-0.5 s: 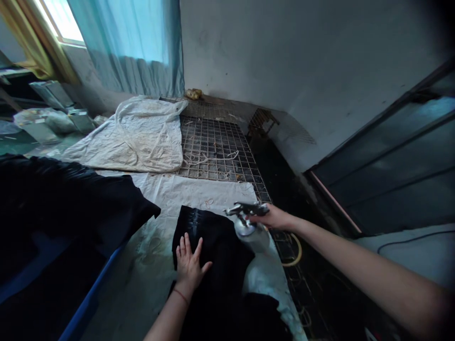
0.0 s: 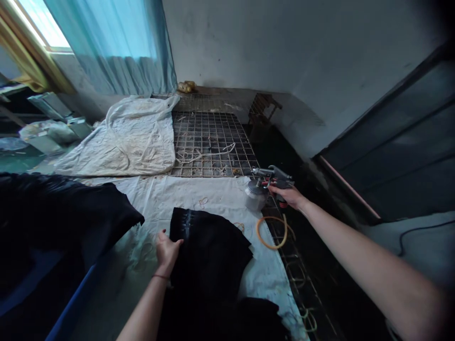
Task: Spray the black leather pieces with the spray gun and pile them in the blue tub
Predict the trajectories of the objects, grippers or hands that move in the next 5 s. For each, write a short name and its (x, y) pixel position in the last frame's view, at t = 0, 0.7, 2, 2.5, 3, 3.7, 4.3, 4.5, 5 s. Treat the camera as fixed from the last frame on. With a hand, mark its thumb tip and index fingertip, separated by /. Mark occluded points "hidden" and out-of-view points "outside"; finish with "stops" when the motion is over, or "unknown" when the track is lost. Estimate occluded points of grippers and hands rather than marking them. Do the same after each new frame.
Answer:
bunch of black leather pieces: (209, 252) (209, 253) outside outside outside hidden hidden hidden hidden
left hand: (180, 238)/(166, 230) (182, 238)/(175, 232) outside outside outside outside/(171, 331) outside outside outside
right hand: (268, 187)/(265, 183) (277, 186)/(277, 184) unknown

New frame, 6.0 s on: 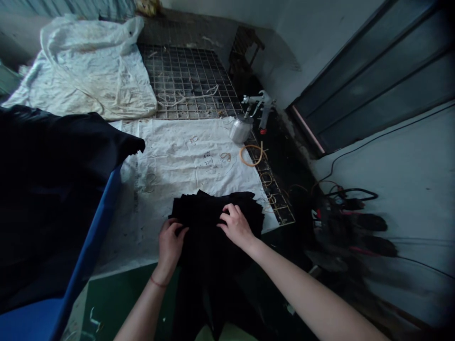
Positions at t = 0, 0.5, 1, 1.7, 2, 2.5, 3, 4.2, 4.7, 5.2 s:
bunch of black leather pieces: (210, 242) (210, 245) (212, 242) (212, 243) (214, 248) (216, 251) (215, 248) (216, 244) stops
left hand: (186, 226)/(184, 228) (185, 235)/(183, 237) (192, 231)/(181, 225) (195, 233)/(194, 231) (197, 250)/(197, 247) (199, 259)/(207, 254) (191, 234)/(187, 233) (190, 222)/(181, 213) (193, 224)/(184, 216) (191, 228)/(196, 226)
right hand: (220, 223)/(220, 221) (221, 233)/(223, 231) (226, 220)/(220, 204) (230, 217)/(226, 214) (233, 222)/(229, 220) (228, 247)/(226, 240) (224, 224)/(224, 216) (224, 217)/(222, 197) (227, 218)/(227, 200) (228, 218)/(228, 213)

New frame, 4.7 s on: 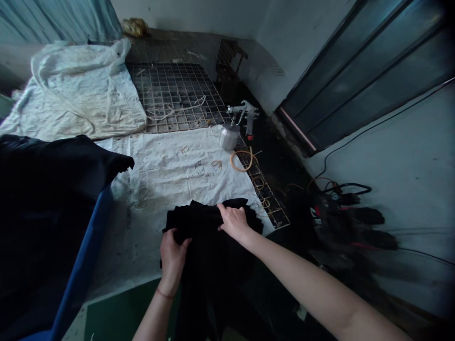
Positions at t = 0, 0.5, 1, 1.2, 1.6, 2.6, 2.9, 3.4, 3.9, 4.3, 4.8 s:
bunch of black leather pieces: (211, 254) (212, 254) (214, 222) (208, 197) (203, 186) stops
left hand: (187, 237)/(178, 229) (185, 241)/(190, 238) (192, 199)/(183, 185) (181, 174)/(171, 162) (177, 168)/(178, 157) (185, 172)/(186, 168) (177, 170)/(174, 171) (178, 171)/(175, 171) (177, 171)/(175, 174) (174, 175)/(176, 172) (195, 187)/(194, 174)
right hand: (221, 227)/(220, 209) (221, 227)/(221, 222) (232, 196)/(231, 189) (212, 174)/(212, 168) (205, 168)/(202, 152) (201, 173)/(195, 173) (200, 172)/(194, 172) (200, 174)/(191, 168) (199, 175)/(191, 169) (199, 179)/(189, 172) (245, 132)/(255, 128)

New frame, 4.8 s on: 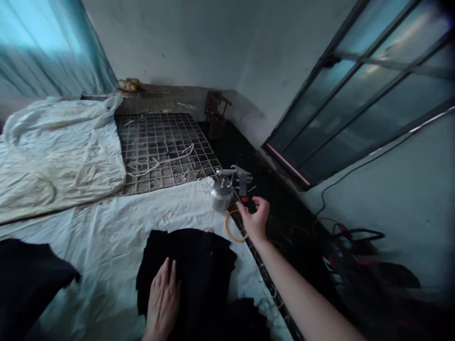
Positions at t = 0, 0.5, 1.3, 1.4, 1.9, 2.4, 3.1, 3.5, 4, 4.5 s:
metal spray gun with orange hose: (230, 187) (226, 191) (200, 255) (197, 255) (196, 245) (196, 245) (198, 244) (195, 234) (190, 233) (191, 249)
left hand: (177, 279)/(176, 259) (186, 286)/(180, 262) (188, 291)/(180, 269) (191, 293)/(179, 271) (194, 293)/(178, 270) stops
right hand: (238, 204)/(249, 197) (228, 193)/(231, 196) (197, 265)/(194, 264) (196, 266)/(195, 266) (194, 261)/(196, 260) (193, 258)/(196, 258) (196, 257)/(198, 258) (191, 243)/(194, 242) (189, 240)/(191, 238) (190, 260)/(193, 258)

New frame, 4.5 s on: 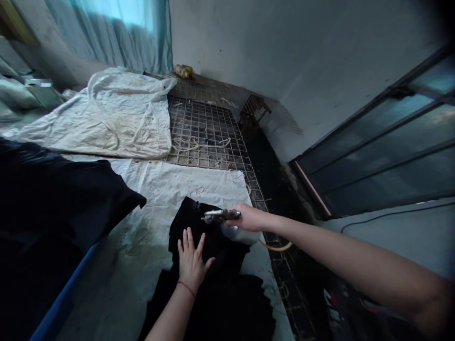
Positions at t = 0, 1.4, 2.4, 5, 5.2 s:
metal spray gun with orange hose: (224, 220) (228, 219) (243, 213) hidden hidden
bunch of black leather pieces: (208, 242) (208, 242) (208, 242) outside outside
right hand: (228, 225)/(229, 225) (228, 225)/(228, 226) (249, 217)/(248, 217) outside outside

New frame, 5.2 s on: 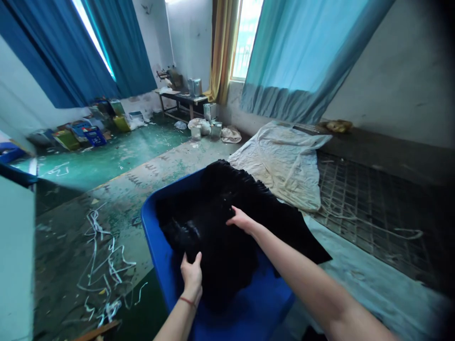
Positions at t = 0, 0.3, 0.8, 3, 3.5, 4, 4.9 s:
bunch of black leather pieces: (213, 248) (207, 247) (206, 235) hidden hidden hidden hidden
right hand: (226, 222)/(223, 209) (226, 218)/(227, 213) (256, 242)/(248, 226) outside unknown

